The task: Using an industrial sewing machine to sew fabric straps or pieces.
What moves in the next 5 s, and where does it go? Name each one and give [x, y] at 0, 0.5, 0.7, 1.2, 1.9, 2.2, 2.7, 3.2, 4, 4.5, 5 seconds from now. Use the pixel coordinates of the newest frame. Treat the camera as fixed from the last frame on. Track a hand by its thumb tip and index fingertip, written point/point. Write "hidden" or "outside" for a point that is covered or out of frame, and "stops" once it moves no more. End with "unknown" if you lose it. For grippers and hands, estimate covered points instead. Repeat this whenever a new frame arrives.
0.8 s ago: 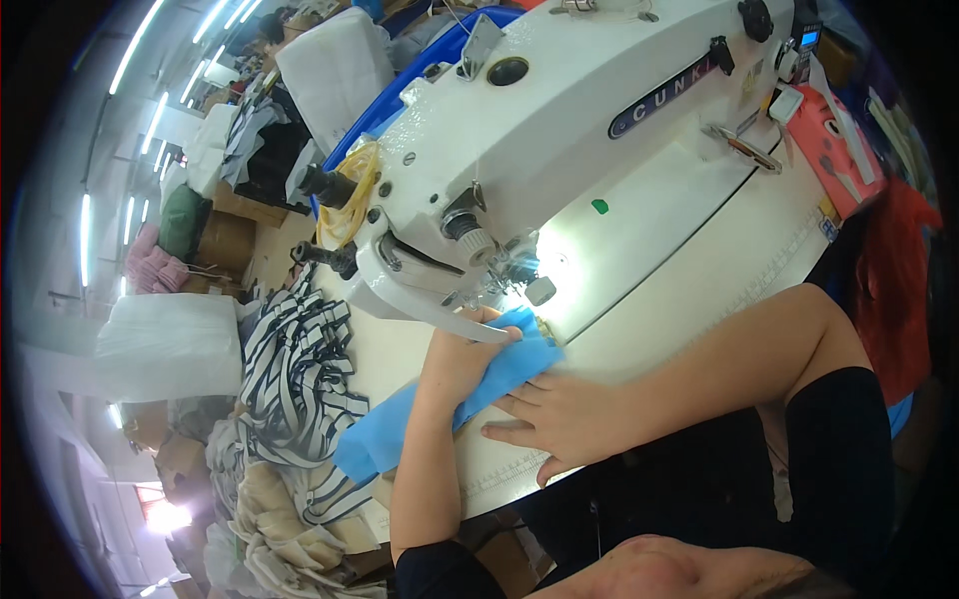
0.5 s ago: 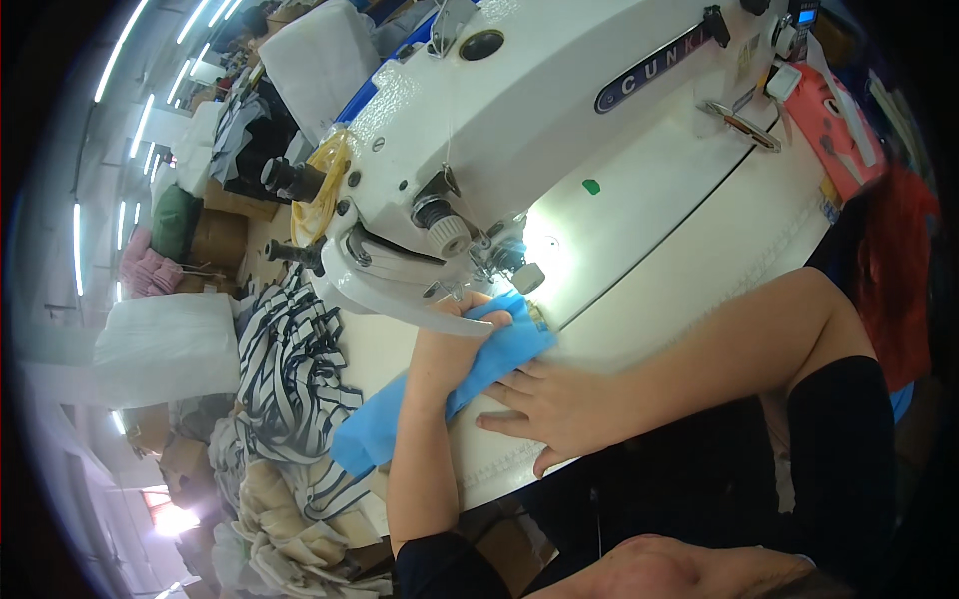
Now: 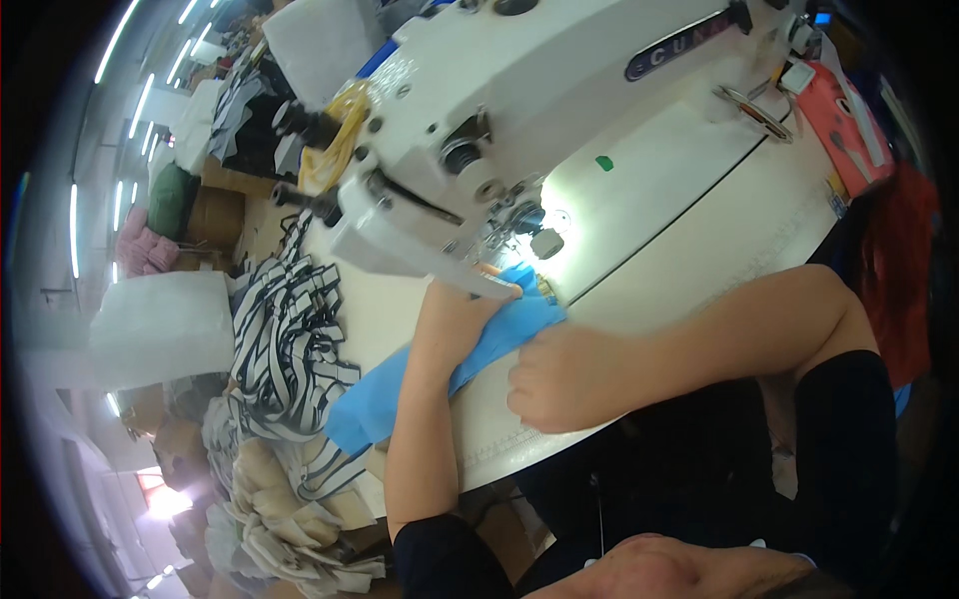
blue fabric piece layered over beige fabric: [457, 362] [413, 372] [412, 374] [414, 369] [413, 367] [408, 367] [412, 366] [405, 373] [420, 369] stops
left hand: [511, 290]/[499, 285] [518, 285]/[502, 283] [522, 286]/[507, 283] [520, 284]/[506, 278] [523, 286]/[506, 277] [511, 289]/[500, 278] [508, 286]/[486, 276] [491, 279]/[476, 269] [513, 293]/[508, 274] [533, 317]/[539, 289] [536, 319]/[542, 284]
right hand: [540, 425]/[515, 386] [574, 277]/[566, 290] [577, 287]/[566, 300] [597, 286]/[574, 311] [588, 296]/[568, 315] [588, 305]/[570, 316] [591, 313]/[568, 319] [599, 309]/[572, 321] stops

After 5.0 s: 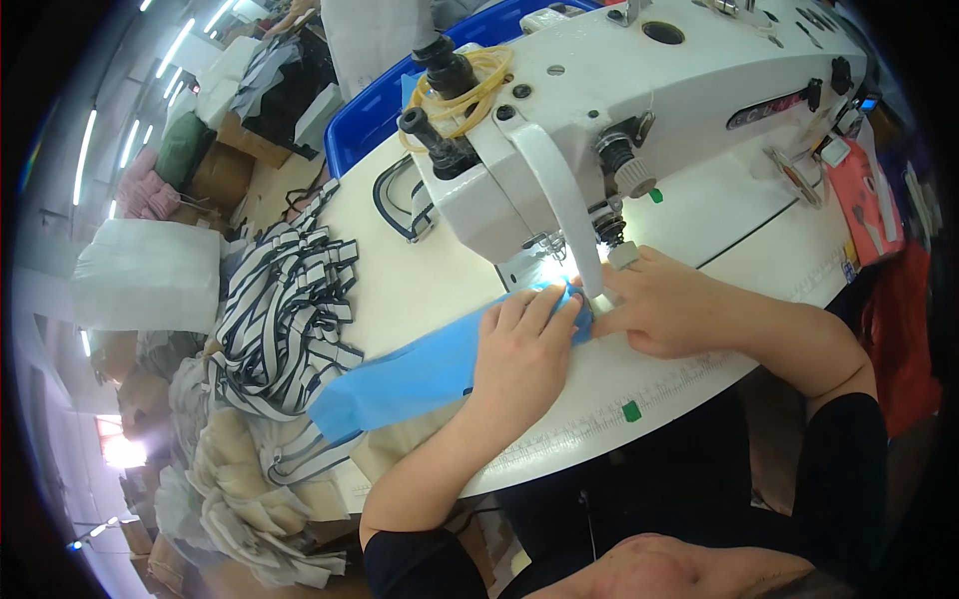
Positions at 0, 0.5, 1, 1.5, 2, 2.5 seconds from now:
left hand: [564, 333]/[578, 300] [571, 342]/[575, 302] [557, 353]/[576, 304] [555, 345]/[575, 304] [551, 328]/[572, 293] [548, 317]/[568, 288]
right hand: [632, 329]/[595, 343] [632, 331]/[601, 341] [632, 329]/[595, 341] [633, 332]/[597, 341] [628, 313]/[591, 321] [630, 297]/[594, 312]

